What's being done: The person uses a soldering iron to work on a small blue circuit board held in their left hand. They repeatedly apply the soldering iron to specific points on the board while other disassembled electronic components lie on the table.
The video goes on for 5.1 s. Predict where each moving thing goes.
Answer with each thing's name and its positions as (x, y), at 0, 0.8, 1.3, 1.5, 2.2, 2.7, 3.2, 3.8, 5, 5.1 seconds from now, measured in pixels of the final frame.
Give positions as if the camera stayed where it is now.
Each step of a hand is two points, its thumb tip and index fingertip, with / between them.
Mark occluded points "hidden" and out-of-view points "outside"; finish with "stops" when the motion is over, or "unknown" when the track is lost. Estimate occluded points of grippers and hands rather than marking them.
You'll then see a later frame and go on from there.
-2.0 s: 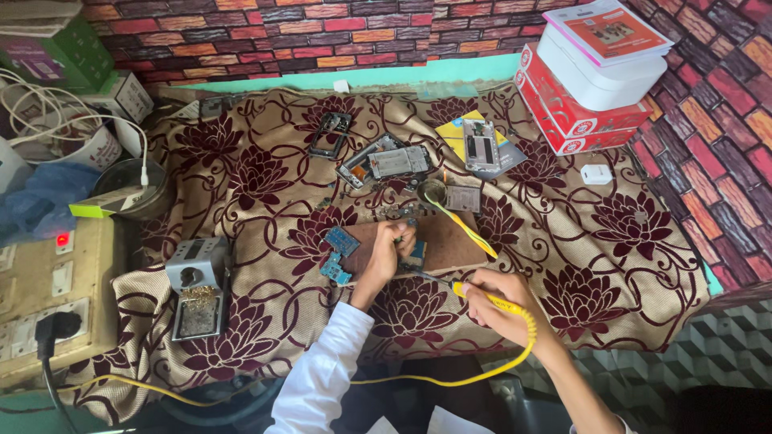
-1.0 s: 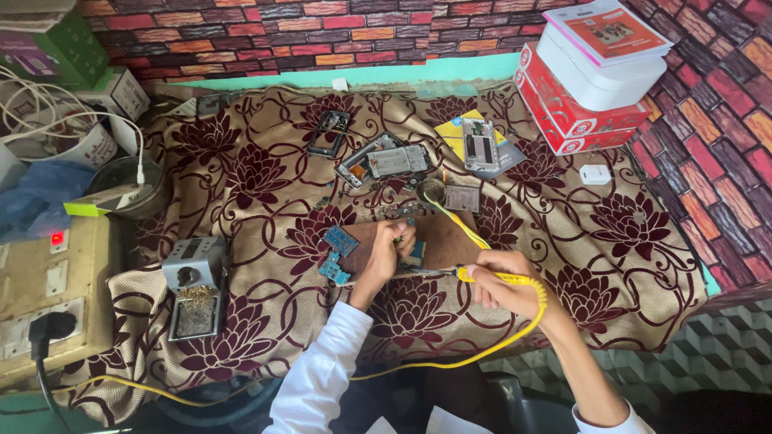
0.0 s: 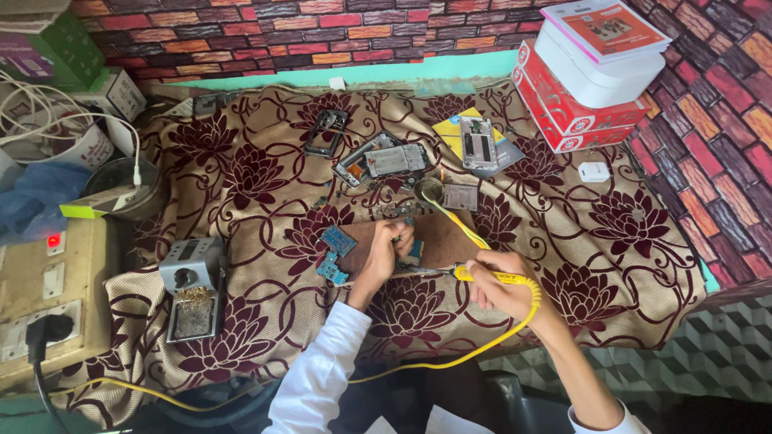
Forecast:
yellow soldering iron: (473, 275) (468, 285) (473, 276) (471, 279) (467, 292) (476, 292) (470, 294) (469, 292) (468, 282) (471, 281)
right hand: (471, 269)/(473, 284) (460, 290)/(466, 292) (469, 274)/(473, 287) (465, 279)/(471, 290) (457, 293)/(470, 305) (474, 293)/(476, 299) (468, 296)/(470, 302) (462, 295)/(471, 305) (463, 281)/(467, 294) (466, 278)/(467, 289)

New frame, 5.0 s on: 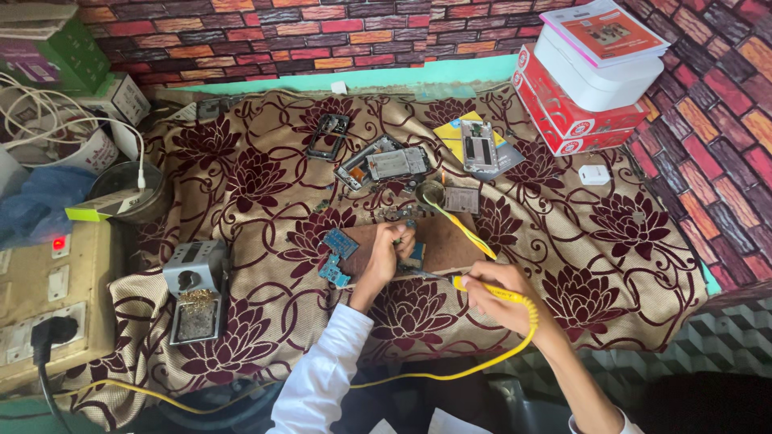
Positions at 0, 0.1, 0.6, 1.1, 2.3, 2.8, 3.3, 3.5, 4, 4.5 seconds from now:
yellow soldering iron: (470, 285) (473, 283) (470, 287) (475, 267) (478, 293) (473, 301) (469, 301) stops
right hand: (465, 284)/(470, 296) (468, 281)/(469, 292) (461, 293)/(469, 297) (472, 265)/(480, 278) (473, 303)/(471, 293) (466, 308)/(465, 301) (460, 300)/(475, 310) (460, 301)/(472, 310) (457, 304)/(469, 310) (457, 295)/(471, 305)

